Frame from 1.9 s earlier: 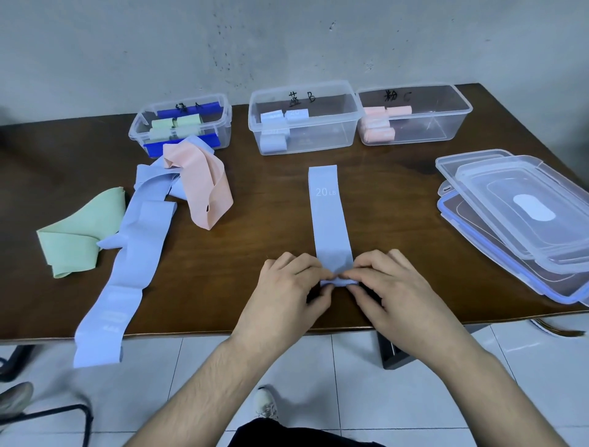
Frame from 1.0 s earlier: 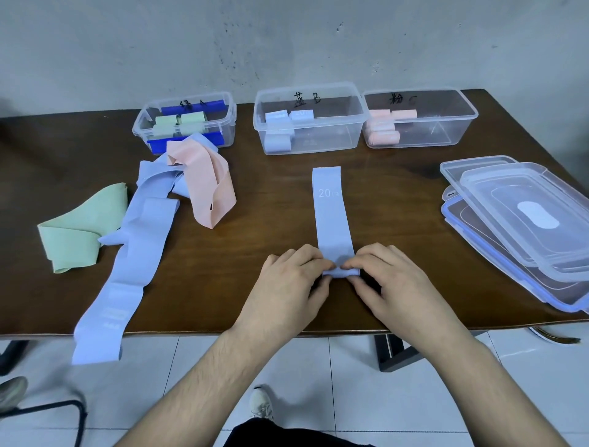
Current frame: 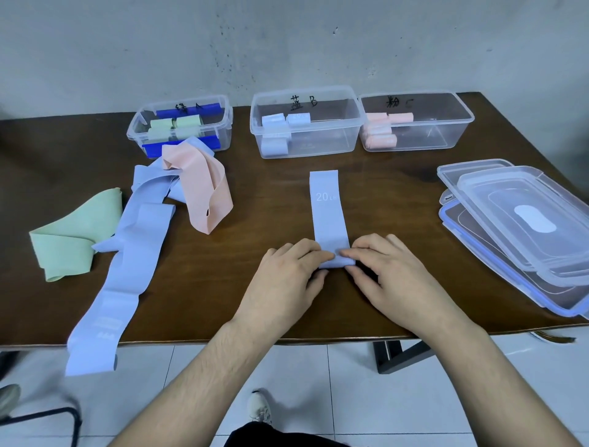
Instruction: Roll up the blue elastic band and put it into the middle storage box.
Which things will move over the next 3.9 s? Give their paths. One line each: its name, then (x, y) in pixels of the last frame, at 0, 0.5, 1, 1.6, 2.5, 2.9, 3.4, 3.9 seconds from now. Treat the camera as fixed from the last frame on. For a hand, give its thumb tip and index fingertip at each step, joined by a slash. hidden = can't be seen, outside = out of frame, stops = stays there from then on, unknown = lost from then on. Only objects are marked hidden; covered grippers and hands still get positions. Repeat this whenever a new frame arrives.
blue elastic band: (329, 220) (331, 225) (331, 250) (331, 245) (330, 239) (329, 237) (329, 233) (330, 229)
left hand: (322, 269)/(329, 256) (331, 269)/(335, 260) (329, 296)/(329, 292) (320, 293)/(329, 282) (322, 278)/(331, 266) (322, 277)/(328, 267) (320, 272)/(327, 259) (321, 258)/(329, 242)
right hand: (351, 270)/(340, 250) (350, 276)/(342, 264) (350, 302)/(340, 288) (349, 296)/(339, 283) (350, 292)/(339, 275) (348, 280)/(338, 267) (348, 271)/(337, 256) (346, 266)/(336, 251)

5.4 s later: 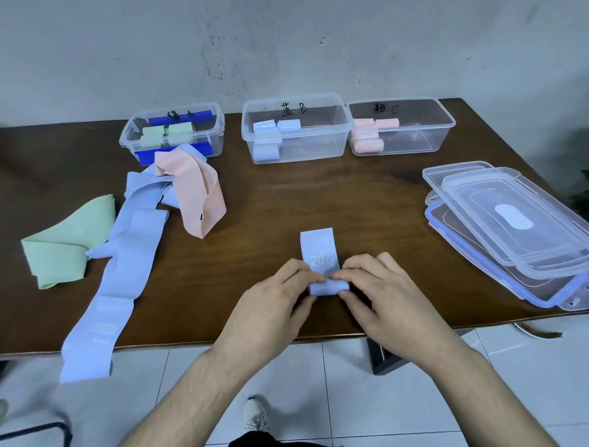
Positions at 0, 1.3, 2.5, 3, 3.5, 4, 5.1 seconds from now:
blue elastic band: (321, 263) (320, 254) (321, 249) (325, 271) (326, 266) (323, 259) (312, 228)
left hand: (316, 299)/(323, 283) (312, 279)/(317, 266) (312, 263)/(316, 248) (317, 281)/(321, 265) (312, 280)/(319, 261) (313, 267)/(318, 244) (318, 224)/(323, 225)
right hand: (342, 294)/(331, 278) (334, 275)/(324, 258) (331, 258)/(322, 243) (333, 280)/(324, 264) (330, 271)/(323, 255) (330, 266)/(322, 249) (314, 248)/(324, 234)

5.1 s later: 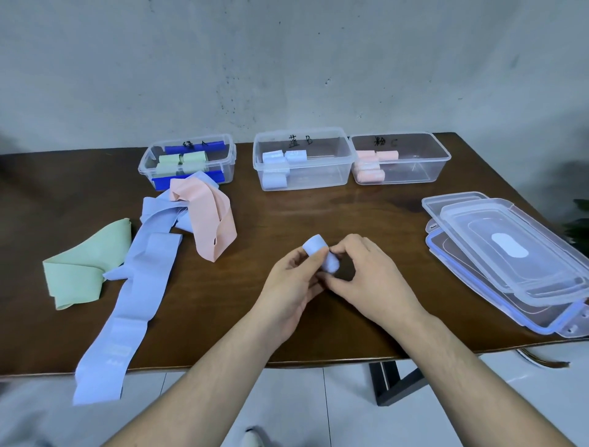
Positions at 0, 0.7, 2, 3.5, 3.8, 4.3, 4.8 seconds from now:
blue elastic band: (321, 253) (305, 225) (299, 140) (297, 161) stops
blue elastic band: (133, 313) (133, 313) (133, 313) (133, 313) (133, 313) (133, 313) (145, 322)
left hand: (327, 250)/(331, 250) (310, 222)/(313, 221) (296, 138)/(295, 123) (273, 149)/(292, 148) (269, 139)/(283, 141) (257, 171)/(250, 166) (178, 269)/(164, 247)
right hand: (323, 273)/(332, 259) (296, 244)/(296, 201) (306, 145)/(302, 136) (303, 166)/(299, 153) (298, 153)/(298, 148) (267, 159)/(265, 164) (212, 227)/(212, 230)

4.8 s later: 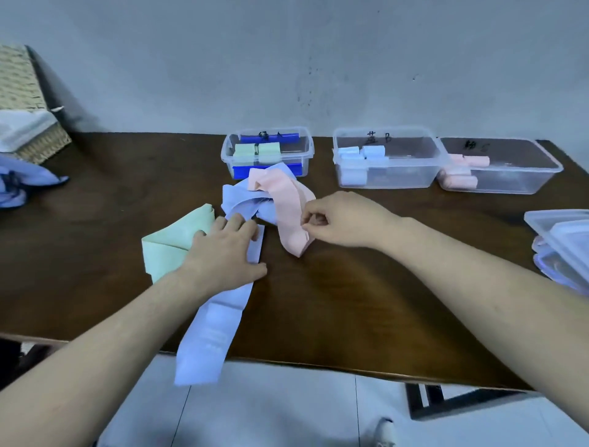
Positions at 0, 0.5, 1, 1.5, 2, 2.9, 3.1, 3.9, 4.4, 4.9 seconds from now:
blue elastic band: (219, 309) (215, 298) (307, 240) (359, 245) (416, 257) (422, 216) (412, 251) (426, 276) stops
left hand: (266, 263)/(252, 238) (258, 229)/(256, 228) (321, 186)/(321, 184) (374, 182)/(372, 161) (411, 218)/(423, 201) (402, 147)/(410, 160) (386, 158)/(397, 157) (410, 204)/(397, 188) (428, 333)/(426, 321) (425, 346)/(422, 340)
right hand: (307, 224)/(303, 226) (305, 236)/(296, 235) (329, 213)/(342, 214) (376, 203)/(379, 209) (429, 194)/(429, 210) (424, 220)/(414, 222) (418, 233)/(414, 247) (430, 258)/(433, 236) (450, 340)/(435, 314) (447, 358)/(439, 339)

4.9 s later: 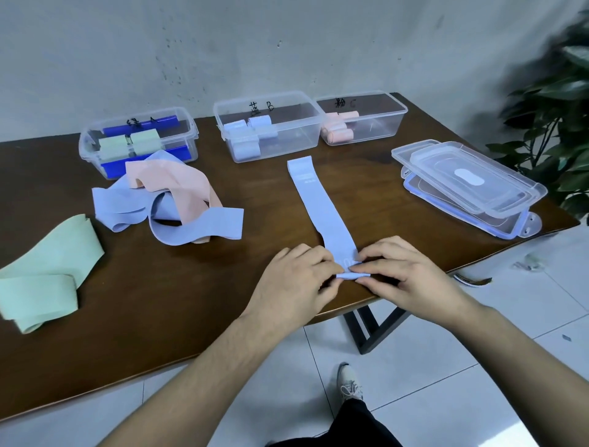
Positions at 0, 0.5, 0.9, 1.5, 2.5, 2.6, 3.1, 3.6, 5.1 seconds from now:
blue elastic band: (324, 217) (323, 218) (323, 218) (323, 213) (324, 205) (324, 205) (326, 207) (325, 204) (326, 200)
left hand: (340, 276)/(339, 273) (340, 279)/(347, 270) (343, 280)/(341, 275) (334, 267)/(337, 266) (332, 260)/(333, 253) (333, 260)/(333, 252) (338, 255)/(339, 252) (336, 246)/(336, 241) (332, 240)/(331, 230)
right hand: (359, 279)/(350, 267) (364, 277)/(360, 271) (361, 277)/(352, 268) (356, 266)/(349, 263) (351, 253)/(336, 245) (349, 257)/(341, 245) (350, 257)/(342, 252) (346, 254)/(340, 248) (342, 241)/(334, 236)

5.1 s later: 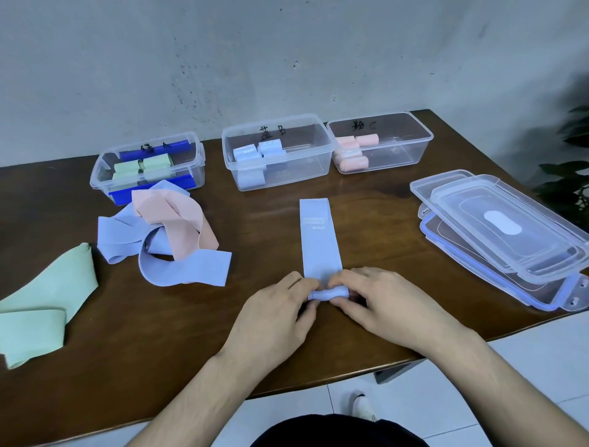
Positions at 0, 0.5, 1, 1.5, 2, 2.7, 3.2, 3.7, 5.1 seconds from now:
left hand: (321, 296)/(324, 282) (325, 301)/(331, 287) (327, 297)/(329, 283) (326, 296)/(327, 280) (322, 290)/(324, 273) (320, 279)/(322, 261) (318, 271)/(320, 251) (321, 268)/(317, 253) (325, 287)/(322, 263)
right hand: (332, 299)/(326, 290) (337, 310)/(328, 297) (335, 300)/(325, 288) (334, 292)/(325, 285) (333, 291)/(324, 280) (330, 280)/(320, 268) (329, 276)/(321, 262) (329, 273)/(322, 255) (335, 286)/(326, 271)

